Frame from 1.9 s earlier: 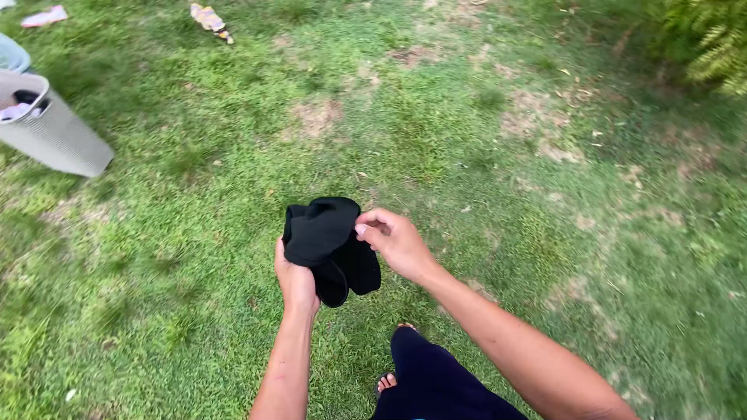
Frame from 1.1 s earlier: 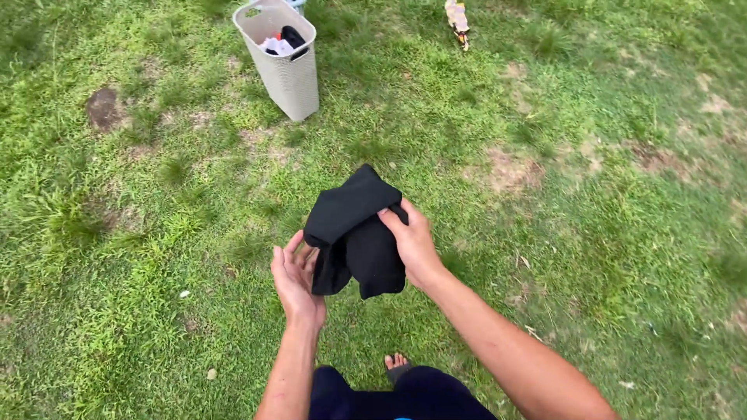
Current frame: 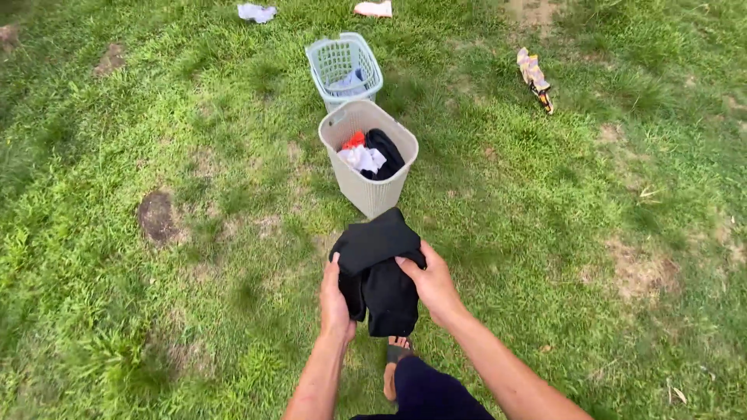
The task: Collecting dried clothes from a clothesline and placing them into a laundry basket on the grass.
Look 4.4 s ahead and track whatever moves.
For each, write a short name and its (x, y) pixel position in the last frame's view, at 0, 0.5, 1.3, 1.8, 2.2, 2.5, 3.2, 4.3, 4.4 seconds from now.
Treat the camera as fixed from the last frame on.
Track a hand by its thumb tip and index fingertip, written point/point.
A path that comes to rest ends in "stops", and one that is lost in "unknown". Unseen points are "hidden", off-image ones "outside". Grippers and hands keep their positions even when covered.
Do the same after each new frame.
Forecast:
black garment: (379, 268) (373, 195) (374, 154) (374, 154) (374, 154) hidden hidden hidden hidden
left hand: (331, 258)/(345, 246) (346, 170)/(342, 163) (347, 138)/(341, 130) (399, 156)/(404, 155) (537, 247)/(545, 247) (649, 397)/(663, 403) outside unknown
right hand: (398, 258)/(397, 239) (375, 164)/(394, 154) (387, 137)/(399, 136) (443, 184)/(448, 184) (580, 333)/(587, 327) outside outside unknown

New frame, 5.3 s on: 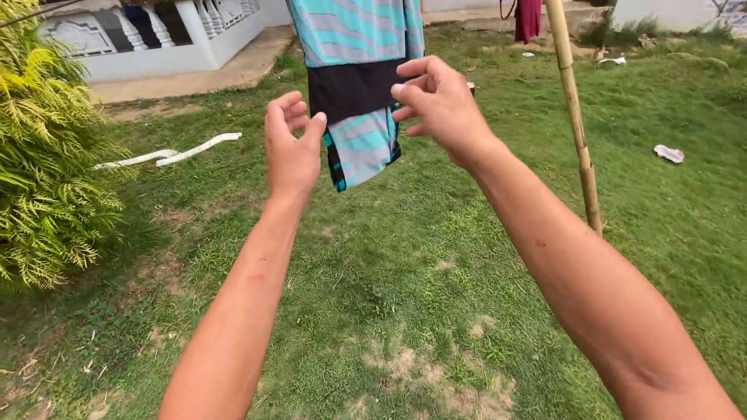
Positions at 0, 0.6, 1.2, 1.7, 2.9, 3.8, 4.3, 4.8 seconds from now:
teal, grey and black striped garment: (360, 76) (367, 60) (361, 159) (297, 262) outside hidden hidden hidden
left hand: (319, 117)/(295, 96) (395, 147)/(384, 151) (340, 216)/(333, 206) (321, 356)/(315, 345) unknown
right hand: (396, 89)/(399, 75) (351, 93)/(366, 66) (380, 273)/(373, 261) (386, 367)/(367, 365) outside unknown

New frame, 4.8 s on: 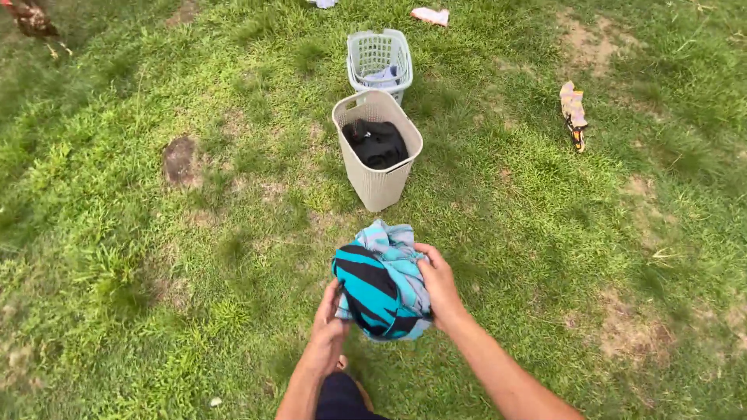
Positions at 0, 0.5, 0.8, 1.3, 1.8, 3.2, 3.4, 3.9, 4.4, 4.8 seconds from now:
teal, grey and black striped garment: (383, 282) (369, 139) (367, 132) (373, 123) (373, 123) hidden hidden hidden hidden hidden
left hand: (346, 313)/(336, 270) (351, 125)/(339, 110) (357, 115)/(345, 112) (356, 126)/(357, 123) (365, 108)/(374, 107) outside outside unknown
right hand: (417, 257)/(409, 243) (393, 107)/(398, 108) (391, 99)/(396, 108) (406, 128)/(405, 128) (419, 116)/(417, 114) outside outside unknown

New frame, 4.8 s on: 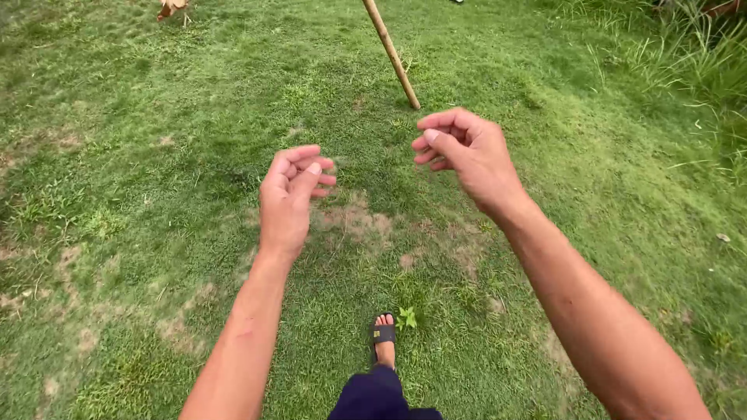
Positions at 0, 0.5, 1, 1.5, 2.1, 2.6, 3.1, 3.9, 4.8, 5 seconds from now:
left hand: (315, 165)/(317, 150) outside outside outside outside outside outside outside outside outside
right hand: (432, 130)/(423, 125) outside outside outside outside outside outside outside outside outside

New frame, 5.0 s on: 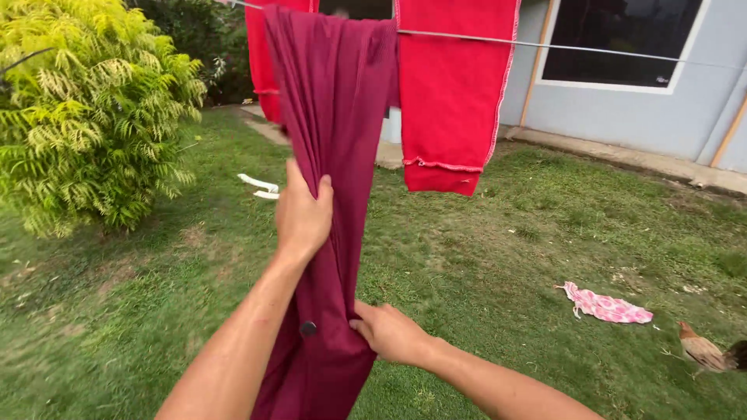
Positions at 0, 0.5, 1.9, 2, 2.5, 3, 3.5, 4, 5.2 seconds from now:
maroon garment: (330, 222) (319, 297) hidden hidden hidden hidden hidden hidden hidden
left hand: (326, 176)/(299, 157) (277, 328)/(276, 319) unknown
right hand: (351, 321)/(355, 314) (333, 312)/(358, 237) unknown

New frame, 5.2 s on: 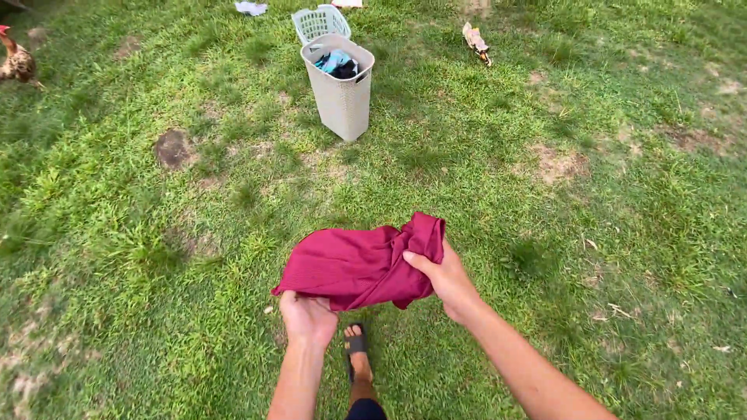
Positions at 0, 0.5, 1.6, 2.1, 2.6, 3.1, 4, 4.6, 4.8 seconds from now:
maroon garment: (362, 265) (328, 132) (327, 22) (342, 74) (342, 74) (342, 74) hidden hidden hidden
left hand: (296, 275)/(309, 262) (279, 127)/(289, 123) (299, 11)/(304, 13) (315, 77)/(307, 80) (340, 55)/(344, 60) (399, 41)/(406, 45) (604, 197)/(612, 210) outside outside
right hand: (407, 252)/(411, 235) (360, 109)/(366, 107) (347, 11)/(358, 10) (357, 66)/(368, 73) (370, 59)/(370, 63) (433, 64)/(433, 66) (575, 264)/(580, 267) outside outside

